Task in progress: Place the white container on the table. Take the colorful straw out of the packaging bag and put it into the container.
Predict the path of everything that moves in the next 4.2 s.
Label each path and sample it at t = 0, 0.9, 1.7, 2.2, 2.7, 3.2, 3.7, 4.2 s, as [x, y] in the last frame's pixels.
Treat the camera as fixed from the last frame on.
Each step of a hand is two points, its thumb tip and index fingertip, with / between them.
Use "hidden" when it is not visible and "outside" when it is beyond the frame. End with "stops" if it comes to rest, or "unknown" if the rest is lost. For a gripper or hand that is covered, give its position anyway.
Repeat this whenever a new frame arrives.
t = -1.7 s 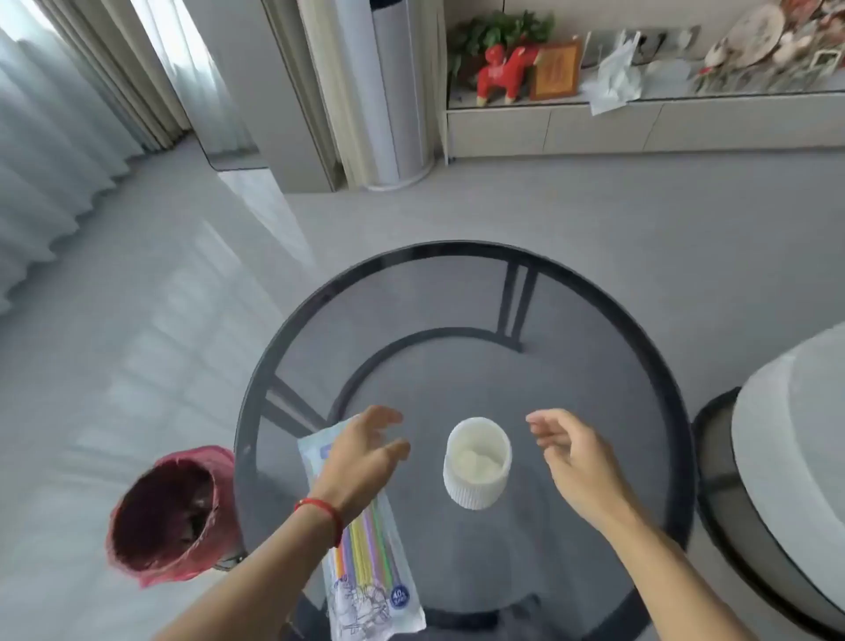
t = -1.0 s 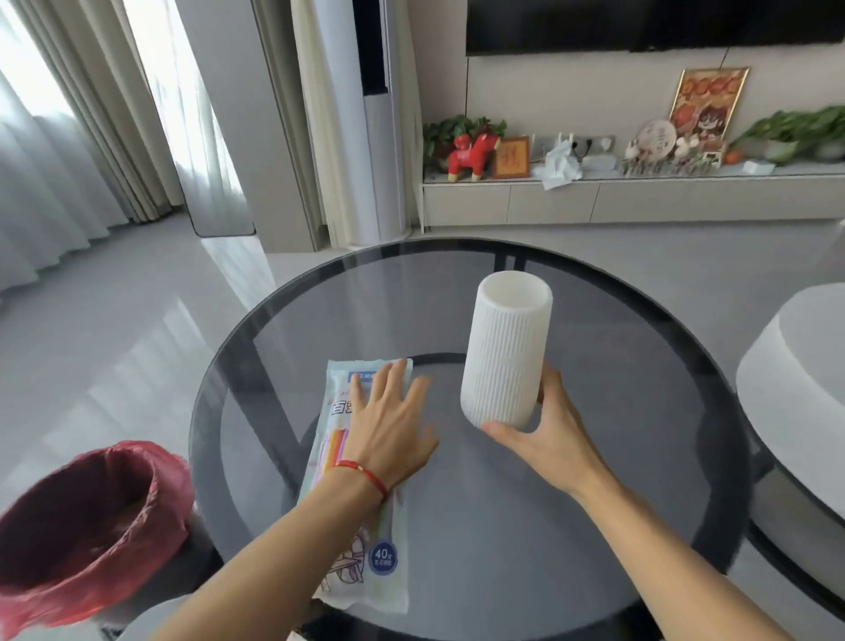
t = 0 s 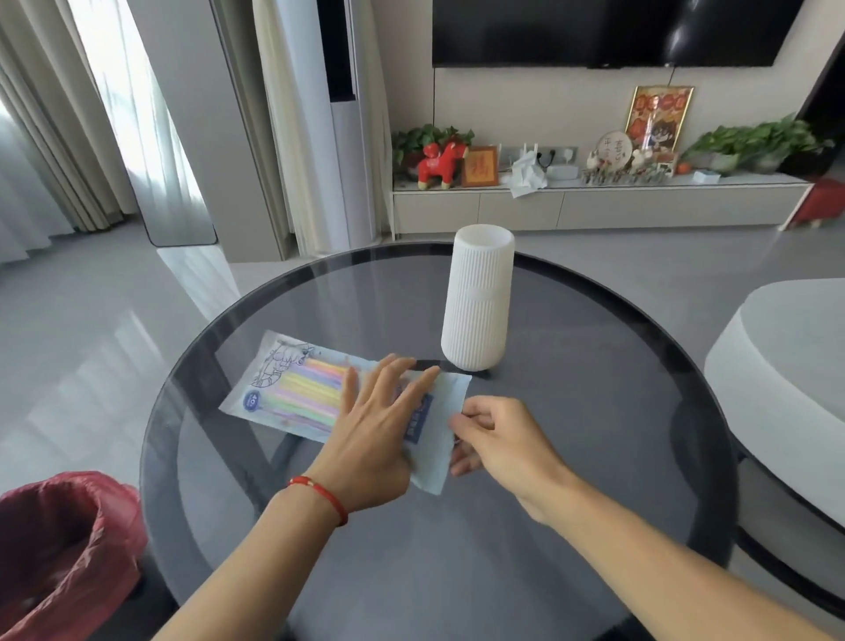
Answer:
plastic straw packaging bag: [350, 403] [322, 416] [319, 421] [329, 413] [319, 415] [305, 423] [285, 426] [276, 446]
bunch of orange, green and blue straws: hidden hidden hidden hidden hidden [450, 404] [473, 370] [559, 342]
left hand: [403, 453]/[436, 369] [431, 423]/[413, 426] [398, 420]/[380, 434] [411, 457]/[407, 384] [406, 449]/[390, 382] [393, 435]/[381, 393] [378, 421]/[373, 389] [384, 432]/[374, 403]
right hand: [460, 417]/[445, 429] [426, 420]/[427, 435] [412, 435]/[438, 414] [442, 388]/[435, 380] [412, 414]/[399, 407] [420, 406]/[429, 402] [526, 349]/[499, 359] [554, 309]/[544, 335]

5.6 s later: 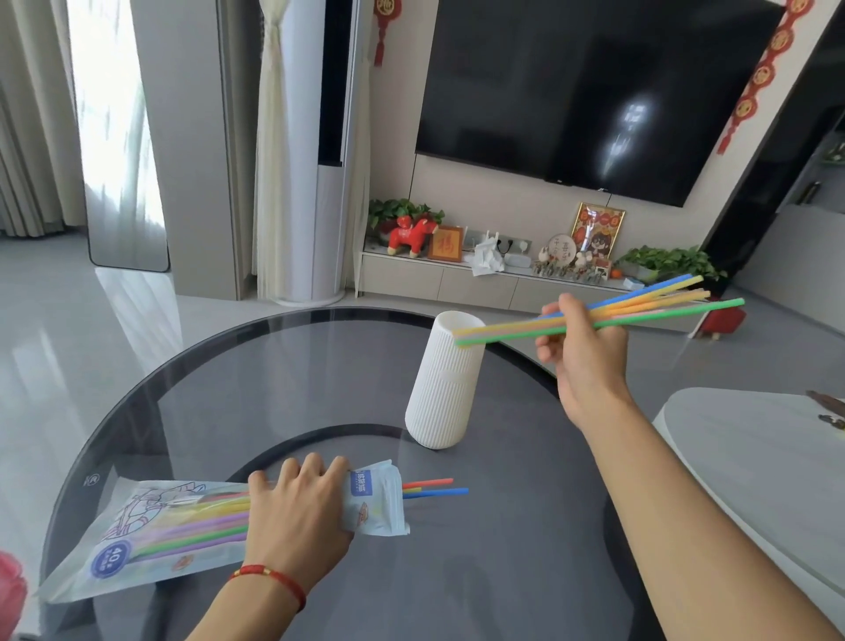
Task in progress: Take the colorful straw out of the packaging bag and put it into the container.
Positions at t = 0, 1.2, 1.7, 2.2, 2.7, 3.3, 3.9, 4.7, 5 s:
plastic straw packaging bag: [230, 522] [243, 514] [240, 521] [243, 524] [245, 524] [222, 525] [254, 537] [258, 543] [258, 543]
bunch of orange, green and blue straws: [594, 315] [474, 311] stops
bunch of red, blue and yellow straws: [433, 489] [437, 479] [435, 490] [426, 507] [458, 517] [446, 479] [471, 468] [636, 369] [562, 342]
red straw: hidden hidden hidden hidden hidden hidden hidden [543, 475] [520, 479]
left hand: [353, 509]/[345, 469] [349, 518]/[345, 473] [343, 529]/[345, 475] [341, 538]/[344, 467] [344, 544]/[345, 462] [332, 502]/[354, 469] [361, 526]/[380, 485] [432, 550]/[394, 440] [608, 376]/[557, 301]
right hand: [561, 301]/[548, 318] [418, 470]/[417, 462] [422, 491]/[415, 492] [385, 518]/[378, 508] [378, 521]/[387, 522] [469, 462]/[472, 477] [418, 463]/[412, 483] [584, 363]/[589, 401] [498, 370]/[497, 387]

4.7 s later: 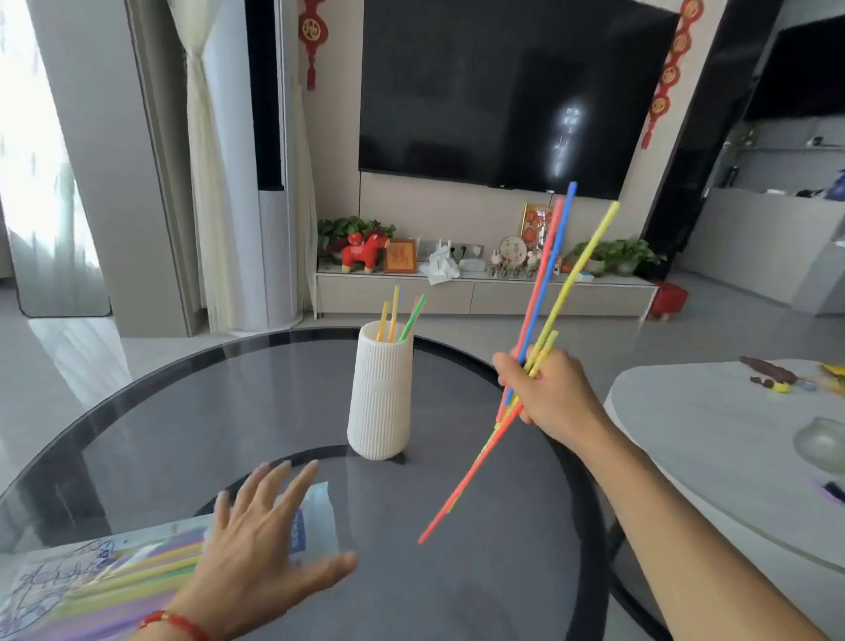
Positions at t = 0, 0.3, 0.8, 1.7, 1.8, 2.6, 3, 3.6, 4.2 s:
bunch of red, blue and yellow straws: [528, 354] [418, 341] [384, 369] [272, 387] [261, 395] [345, 405] [309, 407] [363, 414] [427, 435]
red straw: [471, 469] [430, 475] [420, 489] outside outside [353, 427] [328, 442] [367, 408] hidden
left hand: [357, 560]/[323, 455] [491, 363]/[448, 298] [407, 341]/[422, 365] [301, 372]/[293, 392] [293, 389]/[292, 398] [382, 346]/[354, 388] [340, 367]/[314, 419] [409, 425]/[386, 476] [427, 521]/[421, 496]
right hand: [499, 355]/[509, 391] [412, 372]/[408, 388] [368, 398]/[372, 398] outside/[295, 636] outside [390, 448]/[404, 420] [369, 532]/[365, 536] [426, 438]/[395, 449] [403, 438]/[421, 481]

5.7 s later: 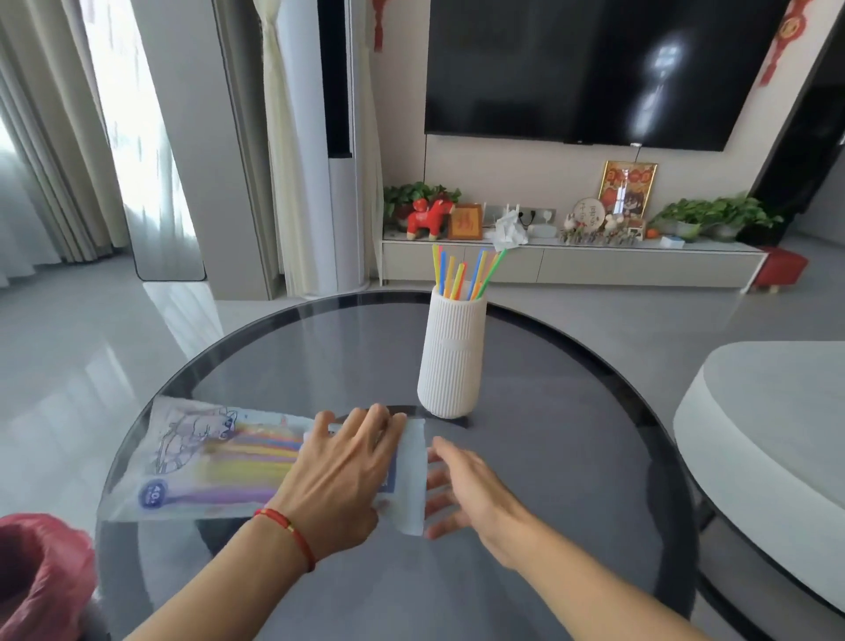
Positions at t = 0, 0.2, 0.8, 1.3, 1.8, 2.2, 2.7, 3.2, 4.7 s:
plastic straw packaging bag: [271, 465] [269, 410] [271, 479] [231, 494] [231, 498] [235, 489] [219, 499] stops
bunch of purple, red and blue straws: hidden hidden [419, 474] [439, 454] [455, 430] [502, 418] [512, 376] [557, 335] [484, 271]
left hand: [359, 504]/[392, 421] [350, 484]/[411, 404] [430, 522]/[416, 418] [399, 477]/[395, 453] [396, 457]/[385, 464] [405, 468]/[393, 469] [392, 480]/[384, 481] [396, 472]/[390, 474] [371, 564]/[370, 431]
right hand: [433, 445]/[412, 473] [426, 455]/[406, 489] [406, 463]/[400, 472] [472, 441]/[463, 440] [434, 416]/[429, 428] [456, 413]/[443, 434] [489, 394]/[496, 413] [506, 355]/[494, 374] [435, 467]/[438, 455]

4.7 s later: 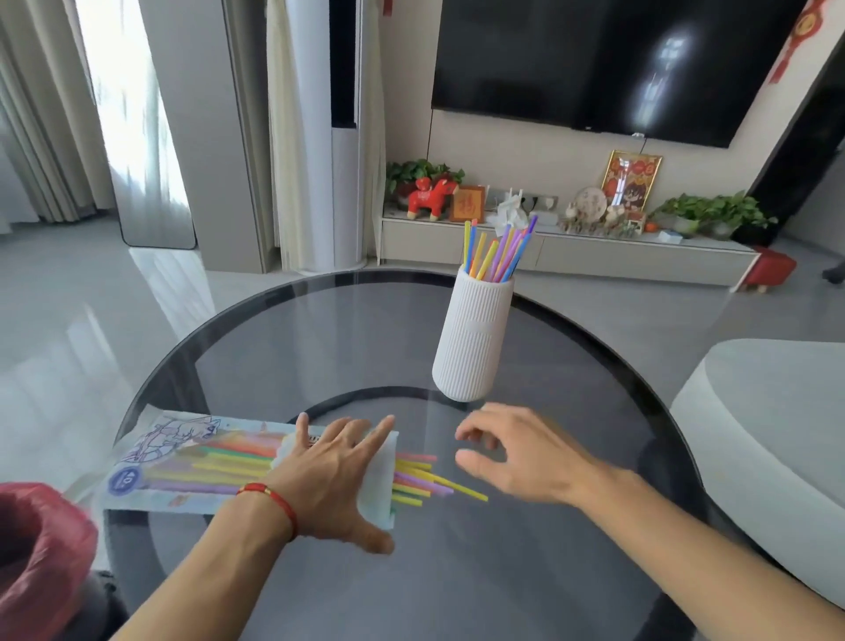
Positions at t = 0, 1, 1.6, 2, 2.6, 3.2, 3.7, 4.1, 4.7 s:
plastic straw packaging bag: [251, 465] [254, 471] [225, 483] [242, 483] stops
bunch of pink, yellow and orange straws: [417, 469] [442, 451] [480, 416] [500, 411] [517, 367] [524, 373] [641, 226] [550, 191] [484, 250]
left hand: [393, 544]/[389, 411] [428, 483]/[411, 434] [403, 444]/[389, 445] [419, 455]/[404, 448] [416, 472]/[405, 455] [422, 461]/[416, 450] [414, 440]/[414, 430] [413, 435]/[412, 423] [413, 431]/[410, 414]
right hand: [458, 449]/[459, 438] [447, 442]/[440, 442] [570, 365]/[488, 414] [449, 405]/[438, 427] [495, 369]/[497, 398] [492, 387]/[490, 416] [580, 224]/[556, 243] [503, 223]/[514, 248] [476, 232]/[483, 204]

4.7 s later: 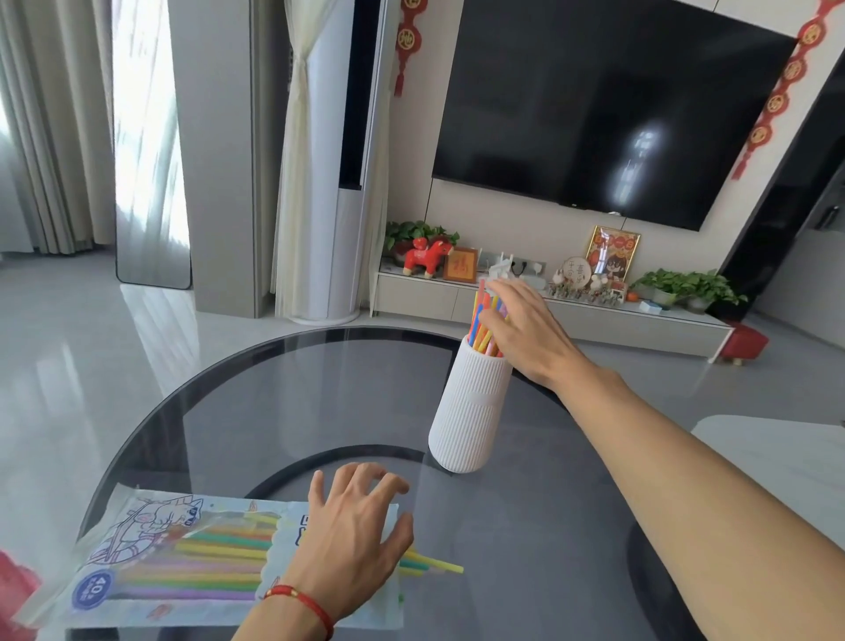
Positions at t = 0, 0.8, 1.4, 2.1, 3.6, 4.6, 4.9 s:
plastic straw packaging bag: [227, 560] [227, 560] [245, 537] [218, 556] [230, 558] stops
bunch of yellow, green and pink straws: [428, 566] [428, 566] [428, 566] [454, 512] [645, 356] [522, 297] [528, 302]
left hand: [412, 507]/[409, 487] [403, 609]/[397, 483] [384, 615]/[399, 483] [385, 608]/[400, 482] [424, 534]/[426, 498] [415, 513]/[418, 470] [416, 515]/[417, 471]
right hand: [482, 307]/[488, 280] [574, 337]/[553, 352] [451, 519]/[444, 554] [472, 500]/[469, 501] [580, 340]/[562, 355] [505, 282]/[538, 219] [532, 259]/[602, 200]

